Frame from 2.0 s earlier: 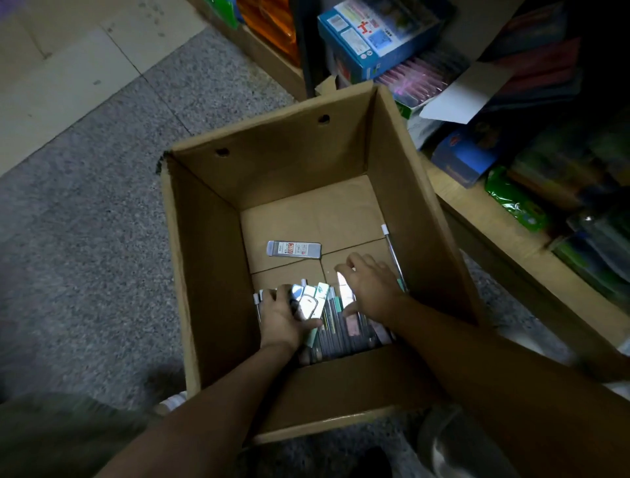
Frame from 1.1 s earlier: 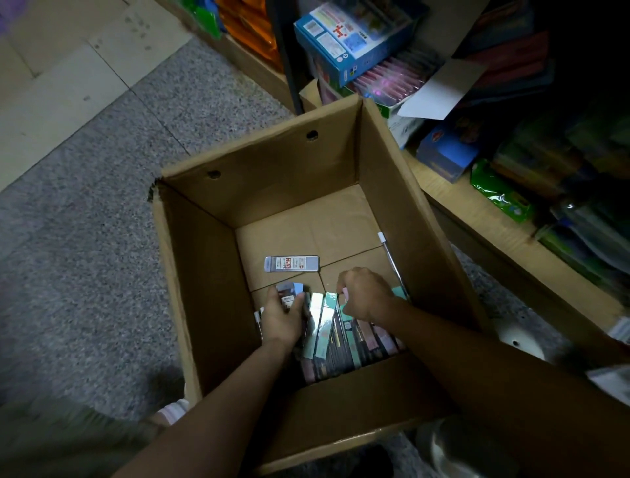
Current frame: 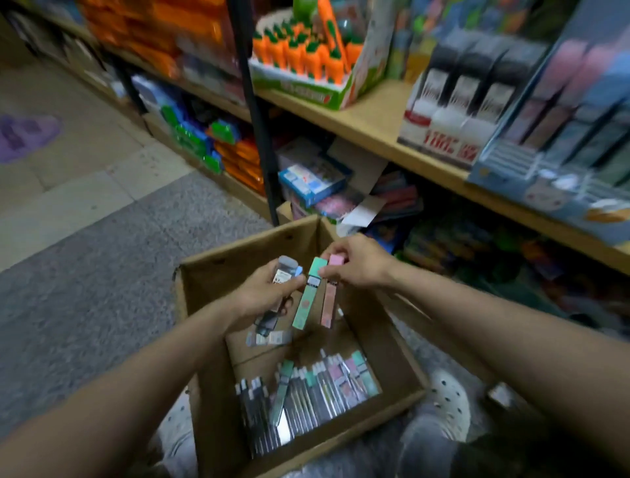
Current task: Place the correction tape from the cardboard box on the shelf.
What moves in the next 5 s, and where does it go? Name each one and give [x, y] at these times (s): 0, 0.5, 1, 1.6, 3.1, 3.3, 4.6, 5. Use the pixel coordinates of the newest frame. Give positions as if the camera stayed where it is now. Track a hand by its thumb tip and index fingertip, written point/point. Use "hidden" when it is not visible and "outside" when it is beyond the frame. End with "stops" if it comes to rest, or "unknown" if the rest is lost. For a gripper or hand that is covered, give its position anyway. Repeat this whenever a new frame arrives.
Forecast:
pink slim case: [331, 291] [432, 202] [583, 135] [551, 86] [538, 93] stops
green slim case: [309, 293] [408, 195] [476, 155] [457, 133] [473, 139] [497, 142] outside outside
blue slim case: [297, 273] [391, 181] [460, 138] [443, 115] [460, 120] [485, 120] [532, 122] [544, 115]
clear gray labeled case: [278, 292] [363, 198] [427, 168] [415, 151] [429, 152] [450, 151] [489, 173] [494, 165]
left hand: [305, 277]/[301, 276] [416, 203]/[404, 187] [481, 149]/[482, 146] [467, 126]/[465, 122] [482, 131]/[481, 123] [506, 133]/[503, 123] [522, 146]/[527, 129] [524, 138]/[527, 121]
right hand: [318, 272]/[323, 267] [436, 169]/[435, 161] [626, 105]/[604, 100] [583, 38]/[574, 47] [526, 61]/[533, 28] [513, 101]/[519, 82] outside [562, 102]/[567, 77]

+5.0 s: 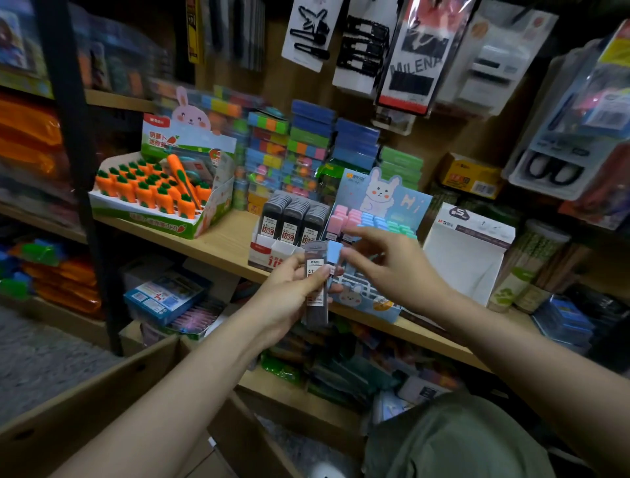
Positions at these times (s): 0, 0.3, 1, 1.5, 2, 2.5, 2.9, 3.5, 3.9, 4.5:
blue slim case: [333, 258] [335, 272] [369, 253] [369, 258] [366, 259] [366, 259] hidden hidden hidden hidden
clear gray labeled case: [316, 283] [306, 279] [298, 279] [303, 274] [299, 265] [304, 198] [315, 216] [311, 234] stops
left hand: [328, 266]/[328, 254] [315, 263]/[314, 253] [305, 255]/[312, 255] [306, 266]/[310, 249] [300, 260]/[295, 247] [254, 232]/[242, 220] [270, 245]/[255, 227] [271, 257]/[256, 227] [250, 303]/[250, 278] outside
right hand: [340, 250]/[340, 233] [335, 248]/[338, 232] [373, 236]/[375, 220] [373, 233]/[373, 223] [366, 220]/[369, 206] [305, 178]/[309, 167] [317, 192]/[319, 186] [305, 219]/[305, 209] [271, 289]/[266, 281] [224, 433]/[220, 379]

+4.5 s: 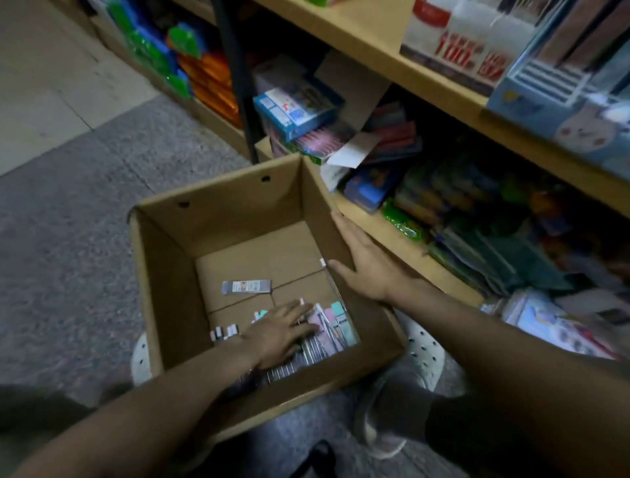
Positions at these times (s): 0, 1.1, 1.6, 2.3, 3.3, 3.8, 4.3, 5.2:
green slim case: [344, 323] [344, 323] [344, 323] [344, 323] [308, 291] [291, 263] [406, 122] outside
green slim case: hidden [271, 313] hidden hidden [250, 306] [256, 263] [363, 110] outside
left hand: [299, 343]/[320, 319] [327, 351]/[345, 330] [322, 329]/[327, 298] [274, 343]/[279, 312] [260, 322]/[248, 316] [269, 264]/[262, 228] [369, 110]/[396, 51] outside
right hand: [330, 261]/[334, 211] [327, 250]/[336, 208] [333, 241]/[335, 210] [306, 270]/[291, 251] [316, 299]/[312, 274] [290, 250]/[285, 226] [401, 97]/[428, 47] outside

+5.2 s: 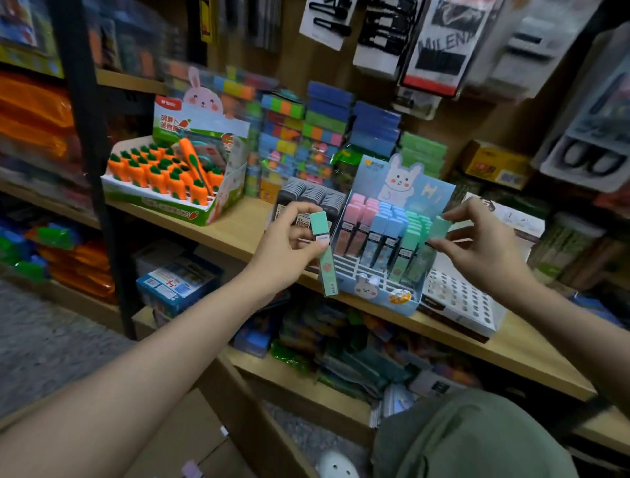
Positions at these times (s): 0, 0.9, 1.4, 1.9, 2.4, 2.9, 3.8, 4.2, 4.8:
green slim case: [426, 252] [415, 270] [415, 270] hidden hidden hidden hidden hidden hidden
green slim case: [324, 253] [341, 271] [416, 239] [414, 259] [407, 261] [406, 269] hidden hidden hidden
green slim case: outside outside outside outside outside outside outside outside [149, 382]
pink slim case: hidden hidden hidden hidden hidden hidden outside outside [207, 395]
left hand: [327, 239]/[324, 215] [346, 258]/[343, 245] [348, 290]/[345, 250] [343, 308]/[341, 263] [339, 318]/[347, 266] [275, 379]/[283, 367] outside outside [158, 370]/[166, 365]
right hand: [428, 241]/[447, 224] [392, 231]/[394, 213] [424, 216]/[434, 202] [417, 238]/[424, 228] [408, 249]/[417, 242] [301, 334]/[300, 326] outside outside [210, 423]/[197, 366]

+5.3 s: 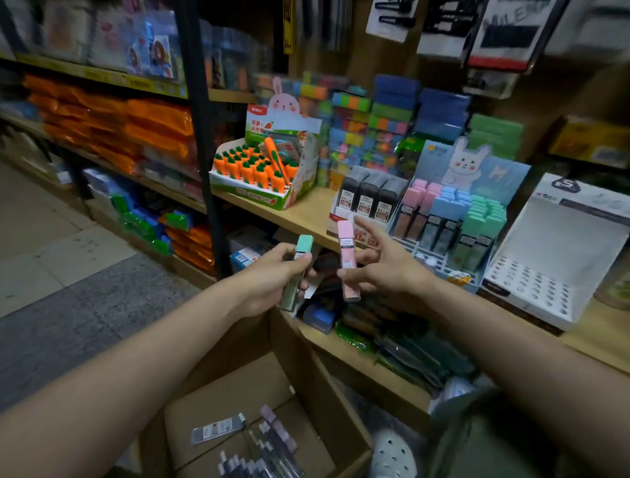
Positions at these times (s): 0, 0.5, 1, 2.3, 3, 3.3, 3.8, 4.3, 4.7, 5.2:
green slim case: [297, 272] [339, 244] [352, 243] [372, 243] [504, 230] [489, 240] [481, 248] [472, 256] hidden hidden
pink slim case: [348, 260] [421, 206] [416, 211] hidden [418, 218] [418, 218] [418, 218] [418, 218] hidden hidden
left hand: [312, 256]/[311, 255] [347, 233]/[355, 222] [360, 235]/[369, 230] [378, 237]/[378, 229] [404, 287]/[408, 249] [403, 290]/[407, 248] [399, 293]/[407, 248] [327, 339]/[334, 335] [226, 456]/[228, 454] outside
right hand: [339, 277]/[348, 220] [421, 188]/[440, 171] [419, 195]/[428, 184] [386, 210]/[388, 189] [510, 214]/[528, 201] [495, 222]/[509, 211] [479, 238]/[493, 227] [348, 301]/[349, 289] [272, 407]/[275, 393] [276, 425]/[278, 405]

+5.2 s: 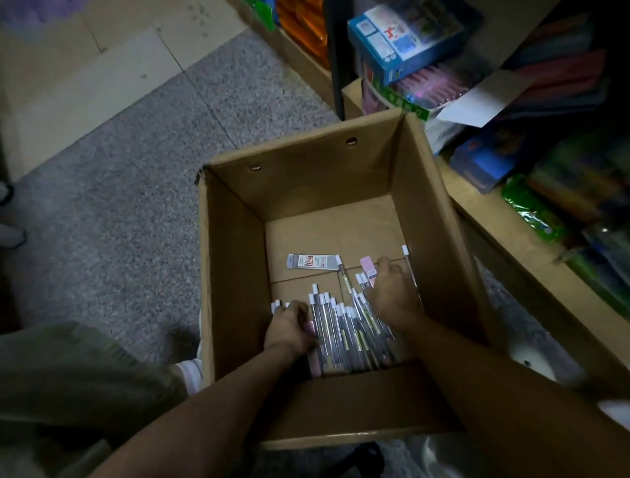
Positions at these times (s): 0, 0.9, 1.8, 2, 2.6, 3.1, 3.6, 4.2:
pink slim case: [371, 272] [364, 271] [375, 290] [366, 286] [380, 258] hidden hidden hidden
pink slim case: [313, 353] [321, 334] [318, 322] [316, 309] [332, 232] outside hidden hidden
left hand: [319, 341]/[307, 312] [320, 334]/[309, 304] [330, 334]/[305, 295] [324, 318]/[307, 283] [338, 233]/[357, 171] outside outside unknown
right hand: [372, 284]/[380, 263] [367, 278]/[365, 269] [374, 289]/[377, 255] [365, 287]/[372, 255] [374, 244]/[392, 194] unknown

